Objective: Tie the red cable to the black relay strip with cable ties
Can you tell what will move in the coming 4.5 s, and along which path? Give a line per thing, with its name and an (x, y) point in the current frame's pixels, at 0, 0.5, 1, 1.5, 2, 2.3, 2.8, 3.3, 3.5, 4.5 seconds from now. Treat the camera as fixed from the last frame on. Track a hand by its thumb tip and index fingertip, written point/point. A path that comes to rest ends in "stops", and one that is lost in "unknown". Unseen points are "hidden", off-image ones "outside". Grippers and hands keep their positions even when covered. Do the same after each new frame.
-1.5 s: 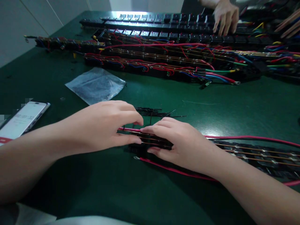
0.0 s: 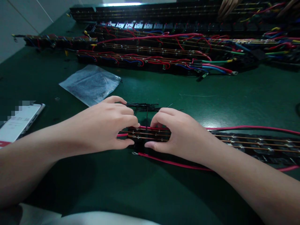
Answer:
black relay strip with copper rails: (230, 142) (227, 141) (228, 141) (224, 139) (221, 137) (231, 137) (226, 137) (173, 138) stops
red cable: (180, 166) (179, 164) (174, 162) (174, 166) (174, 166) (175, 168) (176, 169) (175, 170) stops
right hand: (148, 143)/(154, 132) (149, 143)/(154, 132) (148, 142)/(154, 134) (149, 144)/(151, 132) (148, 145)/(154, 135) (155, 145)/(157, 136) (151, 146)/(153, 135) (164, 113)/(158, 112) (167, 112)/(158, 108) (166, 113)/(158, 117)

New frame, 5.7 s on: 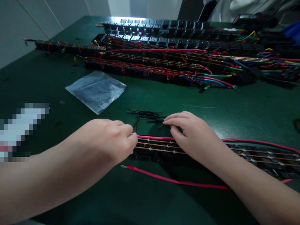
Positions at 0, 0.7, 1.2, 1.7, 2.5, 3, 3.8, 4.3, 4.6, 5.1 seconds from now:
black relay strip with copper rails: (176, 150) (176, 150) (178, 150) (180, 152) (187, 152) (183, 151) (182, 150) (179, 150) (177, 149) (174, 149)
black cable tie: hidden hidden (165, 125) (164, 127) (165, 128) (166, 124) (173, 119) (177, 118) (175, 122) (170, 126)
left hand: (121, 146)/(131, 142) (122, 146)/(130, 141) (121, 146)/(129, 143) (121, 147)/(129, 144) (123, 145)/(128, 145) (127, 141)/(128, 146) (150, 150)/(150, 138) (145, 148)/(144, 139) (142, 146)/(142, 139) (141, 148)/(146, 139)
right hand: (172, 124)/(161, 125) (172, 123)/(162, 123) (173, 125)/(170, 125) (169, 126)/(162, 127) (167, 128)/(163, 129) (168, 122)/(167, 124) (173, 115)/(171, 117) (175, 118)/(174, 118) (171, 122)/(170, 122) (171, 124)/(170, 124)

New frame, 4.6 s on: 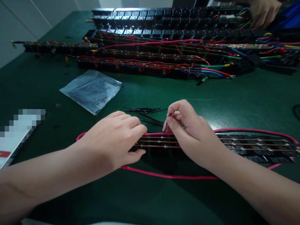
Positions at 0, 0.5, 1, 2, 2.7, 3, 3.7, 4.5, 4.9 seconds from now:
black relay strip with copper rails: (176, 144) (173, 144) (169, 144) (178, 139) (178, 139) (177, 142) (172, 147) (172, 151) (172, 151)
black cable tie: (172, 117) (167, 122) (162, 124) (164, 137) (166, 138) (161, 140) (157, 144) (155, 145) (155, 146)
left hand: (141, 144)/(141, 136) (141, 146)/(144, 136) (141, 147)/(144, 137) (142, 144)/(143, 137) (143, 144)/(144, 137) (144, 145)/(145, 138) (143, 145)/(142, 142) (144, 145)/(145, 143) (144, 146)/(143, 145)
right hand: (168, 117)/(167, 118) (168, 120)/(167, 120) (162, 124)/(160, 124) (163, 140)/(162, 141) (166, 141)/(166, 145) (162, 142)/(161, 147) (161, 143)/(159, 152) (158, 145)/(158, 154) (158, 145)/(159, 154)

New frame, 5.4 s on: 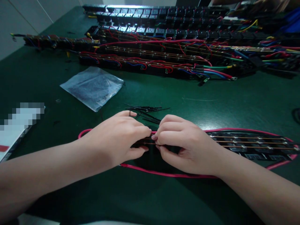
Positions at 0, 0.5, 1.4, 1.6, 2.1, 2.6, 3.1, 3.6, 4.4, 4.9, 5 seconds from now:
black relay strip with copper rails: (173, 149) (175, 147) (175, 147) (174, 146) (175, 140) (177, 136) (176, 136) stops
black cable tie: (157, 144) (156, 141) (156, 139) (155, 138) (156, 133) stops
left hand: (144, 144)/(147, 142) (144, 143)/(148, 138) (146, 143)/(154, 132) (146, 143)/(154, 134) (146, 143)/(154, 134) (147, 144)/(154, 132) (147, 144)/(154, 132) (148, 145)/(155, 132) (147, 145)/(158, 122) (147, 145)/(159, 119) (147, 145)/(158, 122)
right hand: (161, 143)/(160, 152) (162, 140)/(161, 152) (162, 141)/(160, 151) (160, 140)/(159, 149) (161, 136)/(158, 140) (165, 131)/(162, 131) (163, 132)/(160, 132) (163, 133)/(160, 131) (161, 132)/(154, 131) (161, 132)/(156, 133) (161, 131)/(156, 132)

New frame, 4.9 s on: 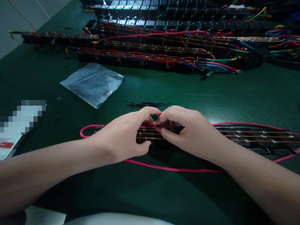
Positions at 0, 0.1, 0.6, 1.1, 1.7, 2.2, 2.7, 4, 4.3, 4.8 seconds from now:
left hand: (149, 140)/(161, 115) (149, 140)/(160, 117) (149, 139)/(152, 128) stops

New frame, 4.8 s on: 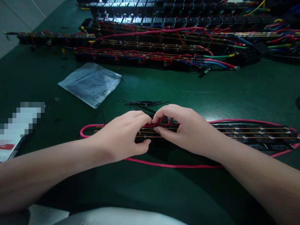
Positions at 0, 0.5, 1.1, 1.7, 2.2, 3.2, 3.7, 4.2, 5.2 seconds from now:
black relay strip with copper rails: (172, 129) (172, 130) (173, 129) (172, 131) (168, 137) (168, 138) (167, 136) (167, 136) (175, 128)
black cable tie: (157, 128) (157, 128) (154, 126) (154, 129) (153, 123) (155, 122) (155, 121) (156, 121) (158, 122)
right hand: (159, 127)/(154, 125) (160, 127)/(155, 126) (157, 125)/(156, 125) (155, 131)/(153, 129) (157, 121)/(155, 123) (159, 121)/(157, 123) (159, 119)/(157, 123) (156, 120)/(156, 122) (164, 122)/(161, 126)

